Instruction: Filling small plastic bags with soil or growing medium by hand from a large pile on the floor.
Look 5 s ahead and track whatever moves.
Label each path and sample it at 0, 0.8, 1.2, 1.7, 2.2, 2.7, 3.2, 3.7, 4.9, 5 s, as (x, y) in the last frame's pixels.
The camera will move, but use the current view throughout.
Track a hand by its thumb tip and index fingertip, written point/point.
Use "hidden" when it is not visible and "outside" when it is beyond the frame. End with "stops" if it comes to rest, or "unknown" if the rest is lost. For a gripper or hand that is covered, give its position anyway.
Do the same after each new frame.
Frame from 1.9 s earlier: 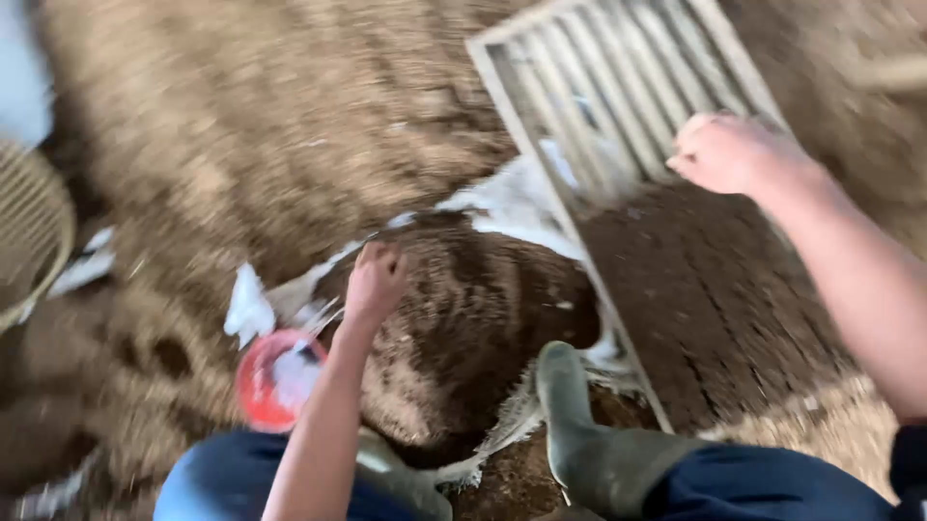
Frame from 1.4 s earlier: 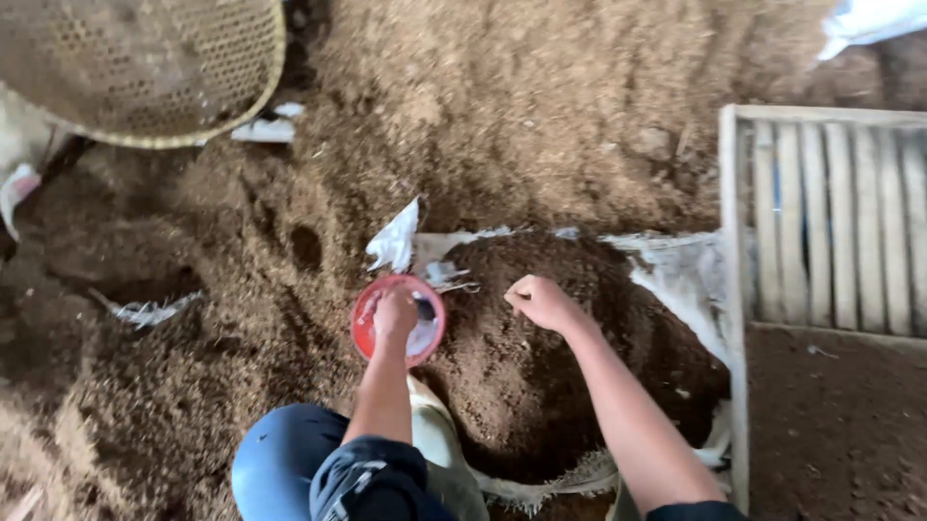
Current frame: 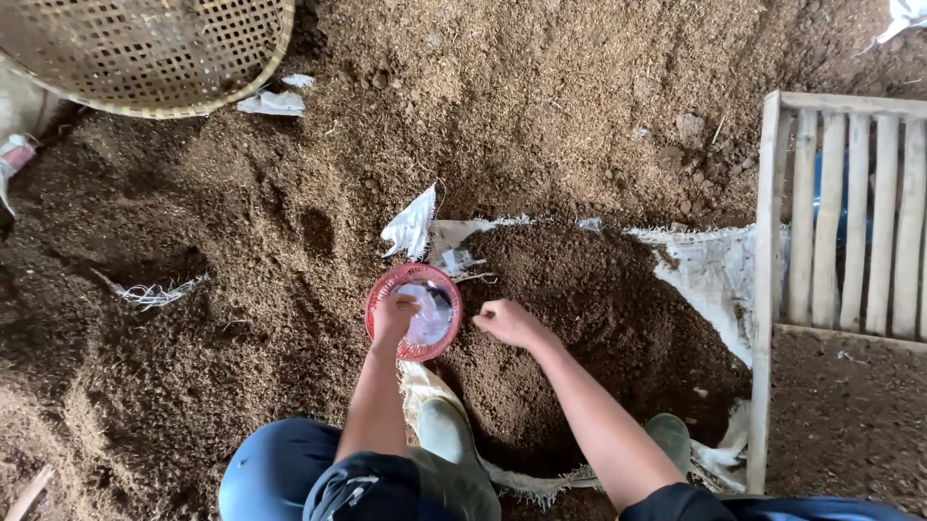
small clear plastic bag: hidden (412, 310) (454, 295) (520, 280) (550, 296) (557, 295) (548, 286) (551, 287) (564, 289) (558, 297)
left hand: (421, 311)/(417, 303) (404, 297)/(397, 297) (449, 300)/(447, 291) (514, 278)/(514, 274) (546, 308)/(544, 301) (548, 298)/(547, 294) (545, 288)/(543, 285) (543, 284)/(543, 281) (560, 301)/(551, 285) (575, 309)/(558, 279)
right hand: (479, 321)/(486, 332) (431, 345)/(433, 318) (448, 297)/(456, 283) (532, 287)/(536, 282) (559, 290)/(560, 290) (565, 289)/(565, 289) (555, 293)/(558, 283) (565, 284)/(562, 281) (575, 287)/(576, 286) (564, 304)/(566, 299)

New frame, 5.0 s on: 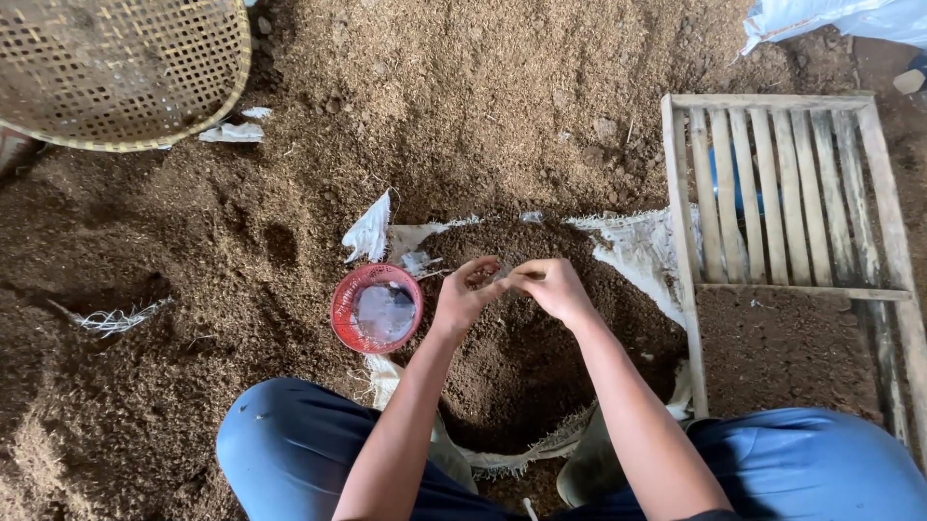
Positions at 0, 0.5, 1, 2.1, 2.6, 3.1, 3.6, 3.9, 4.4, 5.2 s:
small clear plastic bag: (503, 276) (495, 281) (503, 284) (491, 280) (499, 273) (487, 267) (494, 271) (488, 276) (485, 287) (483, 294)
left hand: (518, 283)/(501, 263) (491, 272)/(492, 276) (496, 272)/(494, 273) (495, 279)/(490, 278) (488, 274)/(488, 272) (496, 282)/(492, 277) (485, 279)/(486, 282) (484, 280)/(489, 279) (478, 280)/(481, 286) (484, 300)/(481, 295)
right hand: (508, 281)/(510, 279) (503, 281)/(506, 277) (506, 277)/(506, 270) (495, 281)/(499, 274) (511, 275)/(509, 269) (495, 282)/(498, 275) (501, 281)/(501, 278) (499, 280)/(498, 280) (484, 294)/(484, 294) (506, 270)/(513, 249)

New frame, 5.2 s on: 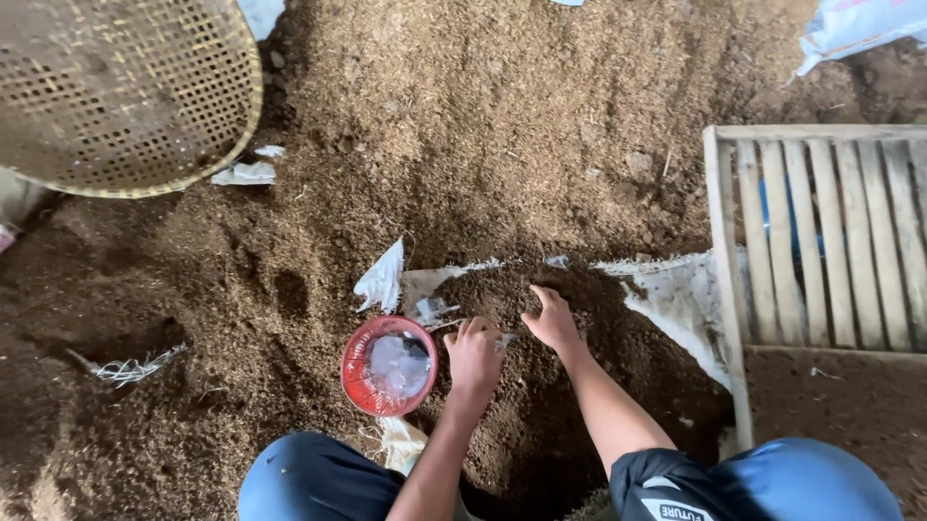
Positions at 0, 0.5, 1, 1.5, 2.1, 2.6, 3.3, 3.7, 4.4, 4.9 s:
right hand: (526, 312)/(533, 288) (529, 331)/(524, 346) (553, 278)/(550, 305) (560, 276)/(551, 317) (559, 276)/(552, 319) (550, 277)/(546, 292) (546, 299)/(559, 274) (519, 340)/(530, 328) (547, 270)/(534, 303) (505, 305)/(510, 316)

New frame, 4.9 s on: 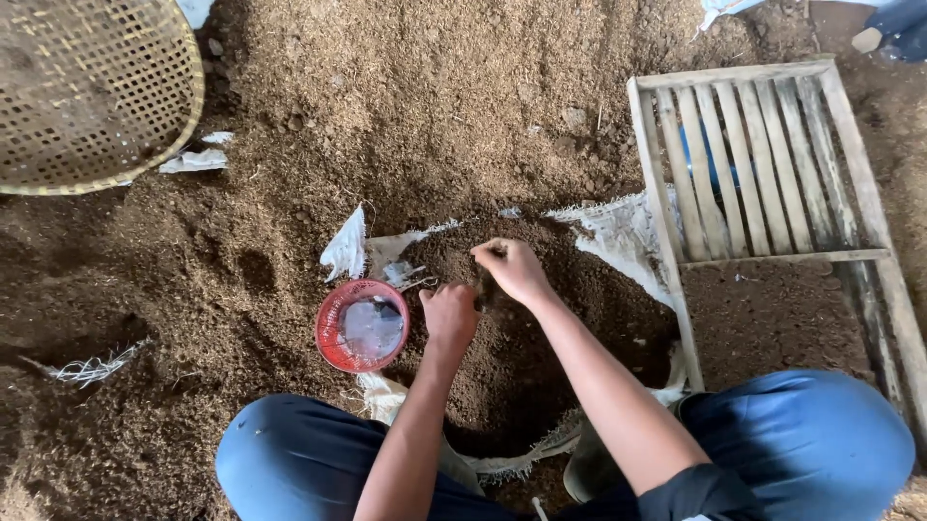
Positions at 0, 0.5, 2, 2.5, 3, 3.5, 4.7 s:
left hand: (466, 309)/(471, 305) (472, 303)/(475, 308) (464, 310)/(471, 303) (474, 316)/(473, 301) (468, 310)/(469, 305) (473, 300)/(465, 303) (468, 288)/(469, 291)
right hand: (471, 255)/(477, 266) (473, 306)/(478, 293) (505, 241)/(496, 261) (501, 219)/(493, 250) (476, 298)/(469, 276) (470, 305)/(472, 293) (467, 289)/(471, 282)

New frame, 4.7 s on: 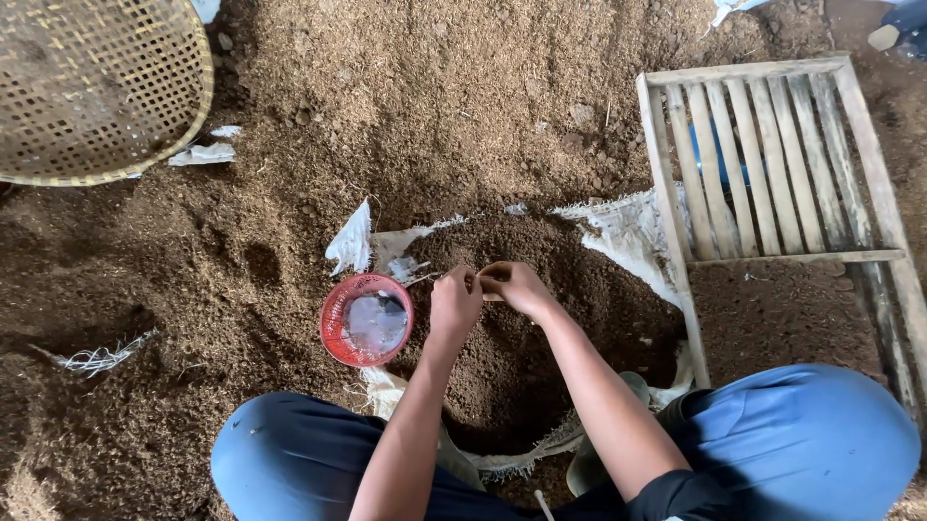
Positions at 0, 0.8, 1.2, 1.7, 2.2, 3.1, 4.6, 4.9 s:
left hand: (476, 284)/(476, 286) (478, 285)/(475, 284) (478, 283)/(475, 284) (474, 280)/(477, 279) (498, 299)/(479, 261) (492, 283)/(482, 262) (484, 284)/(477, 263) (483, 284)/(477, 264)
right hand: (475, 284)/(479, 278) (480, 280)/(476, 277) (485, 280)/(478, 278) (485, 283)/(488, 279) (494, 267)/(494, 263) (485, 271)/(490, 269) stops

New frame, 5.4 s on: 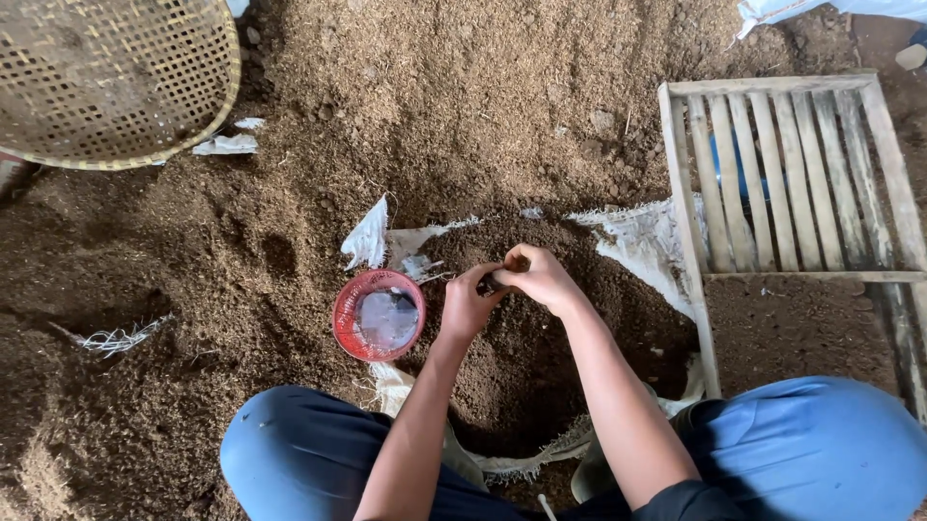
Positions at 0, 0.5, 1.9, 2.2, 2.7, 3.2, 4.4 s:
small clear plastic bag: (490, 284) (495, 274) (514, 293) (514, 294) (496, 285) (494, 286) (513, 291)
left hand: (508, 284)/(499, 264) (509, 283)/(496, 263) (522, 307)/(517, 280) (522, 305)/(519, 278) (510, 287)/(501, 263) (509, 286)/(501, 267) (520, 307)/(516, 278)
right hand: (497, 270)/(508, 268) (495, 352)/(508, 334) (558, 206)/(556, 245) (550, 208)/(547, 243) (505, 269)/(539, 280) (497, 272)/(529, 282) (535, 215)/(544, 250)

